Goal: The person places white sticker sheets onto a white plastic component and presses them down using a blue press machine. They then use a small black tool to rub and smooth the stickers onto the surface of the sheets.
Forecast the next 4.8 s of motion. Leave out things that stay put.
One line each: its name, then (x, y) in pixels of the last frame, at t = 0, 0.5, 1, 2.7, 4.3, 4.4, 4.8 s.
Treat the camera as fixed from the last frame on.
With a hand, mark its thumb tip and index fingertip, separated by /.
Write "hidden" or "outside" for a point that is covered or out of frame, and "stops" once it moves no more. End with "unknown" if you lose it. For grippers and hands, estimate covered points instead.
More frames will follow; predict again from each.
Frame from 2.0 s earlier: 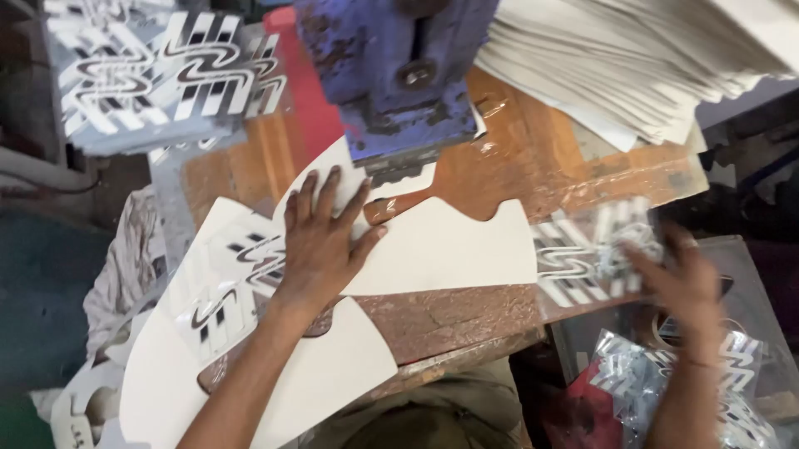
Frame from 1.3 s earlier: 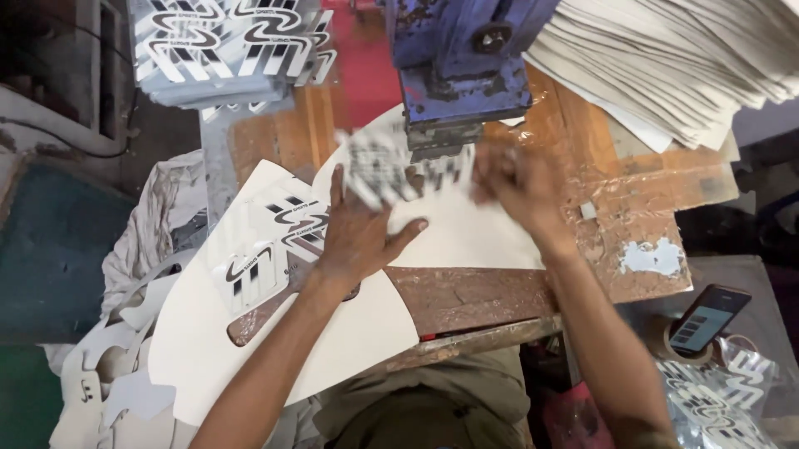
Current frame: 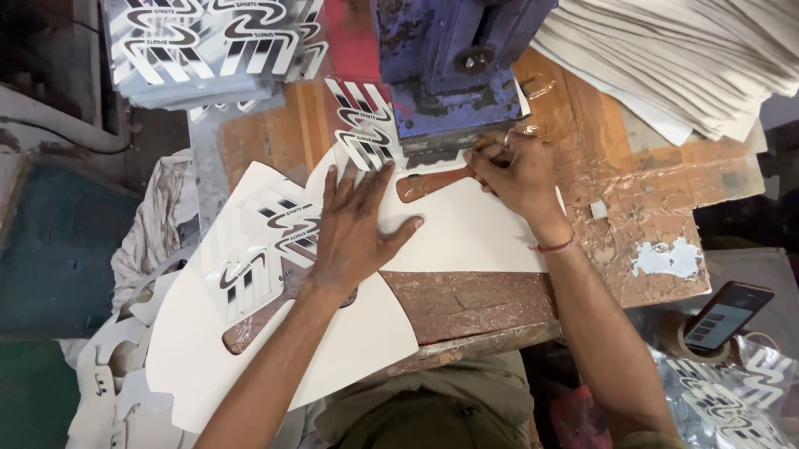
white shoe upper panel: (252, 318) (241, 361) (360, 318) hidden hidden hidden hidden
white shoe upper panel: (433, 222) (433, 222) (433, 222) (433, 222) (296, 311) (290, 313) (271, 320)
clear logo sticker sheet: (267, 252) (234, 279) (357, 253) hidden hidden hidden hidden
clear logo sticker sheet: (393, 131) (385, 146) (385, 146) (385, 146) (237, 260) (232, 260) (222, 270)
clear logo sticker sheet: hidden hidden hidden (224, 29) (621, 246) stops
left hand: (420, 219)/(386, 163) (218, 271)/(184, 219) (347, 237)/(330, 226) (272, 100)/(270, 78) (236, 281)/(143, 238) (251, 260)/(180, 204) (404, 280)/(361, 200)
right hand: (468, 149)/(471, 145) (531, 261)/(536, 242) (389, 220)/(395, 199) (679, 330)/(677, 302) unknown

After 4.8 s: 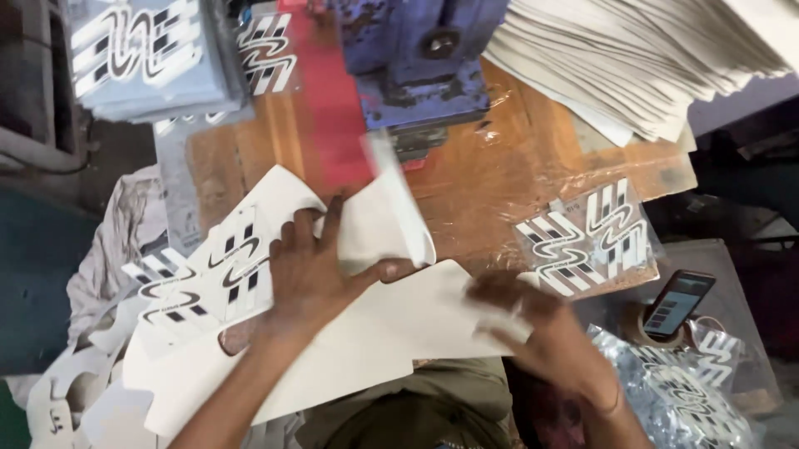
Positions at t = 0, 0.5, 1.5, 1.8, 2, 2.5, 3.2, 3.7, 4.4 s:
white shoe upper panel: (250, 331) (250, 331) (250, 331) (250, 331) (250, 331) (250, 331) (250, 331) (272, 321) (276, 318)
white shoe upper panel: (375, 306) (408, 219) (404, 220) stops
clear logo sticker sheet: (204, 281) (204, 281) (204, 281) (204, 281) (204, 281) (204, 281) (204, 281) (208, 292) outside
clear logo sticker sheet: (584, 239) (584, 239) (617, 250) (377, 214) (365, 140) (358, 128) (361, 132) (344, 139) (344, 139)
left hand: (392, 275)/(345, 198) (376, 196)/(327, 136) (389, 233)/(376, 182) (384, 223)/(363, 174) (389, 224)/(362, 178) (389, 220)/(355, 167) (390, 223)/(358, 167) (204, 266)/(151, 247) outside
right hand: (484, 325)/(479, 292) (447, 185)/(468, 132) (675, 263)/(663, 262) (452, 222)/(440, 193) (438, 149)/(434, 125) (433, 155)/(438, 133) (437, 155)/(439, 138) (482, 230)/(478, 216) (242, 238)/(220, 218)

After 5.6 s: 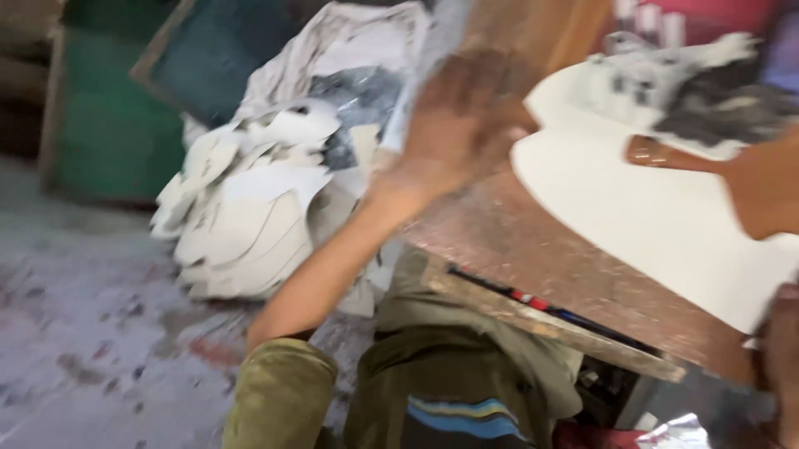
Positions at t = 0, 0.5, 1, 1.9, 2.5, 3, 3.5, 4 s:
white shoe upper panel: (643, 187) (646, 198) (441, 191) (427, 193) stops
white shoe upper panel: hidden hidden hidden (614, 274) (635, 195) (653, 201) (635, 199) (648, 192)
clear logo sticker sheet: hidden outside outside outside outside outside outside (735, 135)
clear logo sticker sheet: (668, 69) (668, 88) (421, 119) (413, 123) stops
left hand: (511, 135)/(495, 65) (657, 83)/(647, 14) (405, 135)/(381, 62) (588, 250)/(620, 145) (638, 130)/(629, 38) (655, 140)/(662, 61) (619, 198)/(640, 144) (631, 194)/(648, 134)

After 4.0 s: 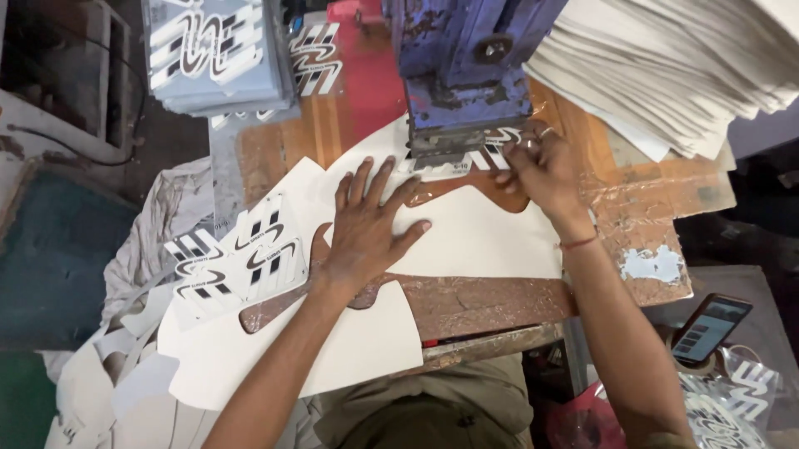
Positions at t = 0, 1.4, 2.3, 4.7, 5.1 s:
white shoe upper panel: (281, 309) (281, 309) (303, 325) hidden hidden
white shoe upper panel: (437, 218) (437, 218) (437, 218) (285, 298) (270, 311)
clear logo sticker sheet: (468, 150) (473, 152) (456, 162) (290, 247) (284, 247)
clear logo sticker sheet: (235, 259) (235, 259) (251, 305) (636, 237) (636, 237)
left hand: (426, 224)/(409, 180) (429, 226)/(406, 172) (258, 304)/(258, 297) (235, 271)/(196, 250) (303, 210)/(328, 169)
right hand: (510, 151)/(511, 132) (517, 139)/(524, 121) (297, 251)/(274, 217) unknown

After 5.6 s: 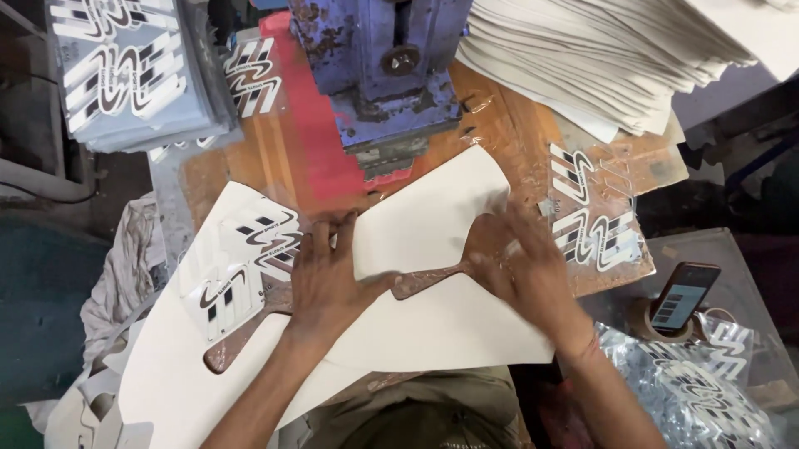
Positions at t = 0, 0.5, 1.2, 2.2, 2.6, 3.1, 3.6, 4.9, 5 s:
white shoe upper panel: (237, 337) (237, 337) (237, 337) (237, 337) (237, 337) (237, 337) (237, 337) (297, 334) (322, 323)
white shoe upper panel: (418, 299) (415, 290) (415, 208) (373, 232) (383, 230) stops
clear logo sticker sheet: (243, 268) (243, 268) (243, 268) (243, 268) (243, 268) (243, 268) (243, 268) (329, 282) (336, 257)
clear logo sticker sheet: (597, 212) (597, 212) (597, 212) (418, 229) (423, 152) (417, 149) (422, 147) (429, 152) (429, 152)
left hand: (395, 281)/(349, 211) (392, 275)/(343, 211) (374, 185)/(313, 138) (372, 248)/(362, 187) (388, 231)/(365, 188) (386, 228)/(352, 175) (389, 227)/(356, 175) (281, 302)/(267, 251) (294, 261)/(295, 233)
right hand: (474, 264)/(484, 234) (468, 262)/(488, 204) (440, 167)/(460, 120) (489, 224)/(479, 217) (474, 141)/(471, 120) (472, 117)/(469, 93) (475, 114)/(474, 90) (361, 287)/(368, 211) (363, 252)/(365, 216)

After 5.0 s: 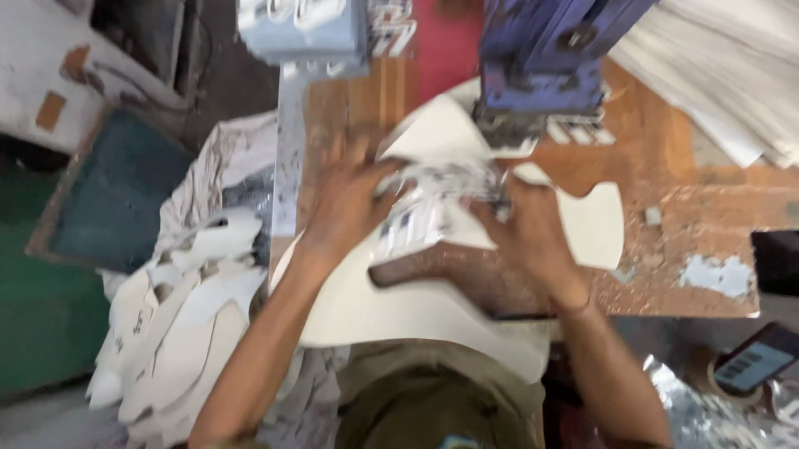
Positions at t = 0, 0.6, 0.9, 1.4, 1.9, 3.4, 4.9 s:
white shoe upper panel: (406, 262) (422, 249) (259, 321) (248, 339) hidden hidden hidden
white shoe upper panel: (524, 193) (524, 193) (524, 193) (524, 193) (511, 183) (376, 234) (145, 278)
clear logo sticker sheet: (431, 206) (493, 359) (638, 229) (626, 231) hidden hidden hidden
clear logo sticker sheet: (549, 127) (549, 127) (549, 127) (549, 127) (549, 127) (562, 316) hidden
left hand: (398, 196)/(409, 169) (431, 214)/(421, 165) (239, 285)/(220, 240) (300, 200)/(261, 146) (484, 87)/(483, 62) (359, 240)/(297, 157) (294, 5)/(285, 1)
right hand: (466, 205)/(477, 172) (555, 354)/(542, 351) (662, 245)/(673, 245) (673, 235)/(687, 226) outside (605, 317)/(608, 303) (380, 89)/(416, 44)

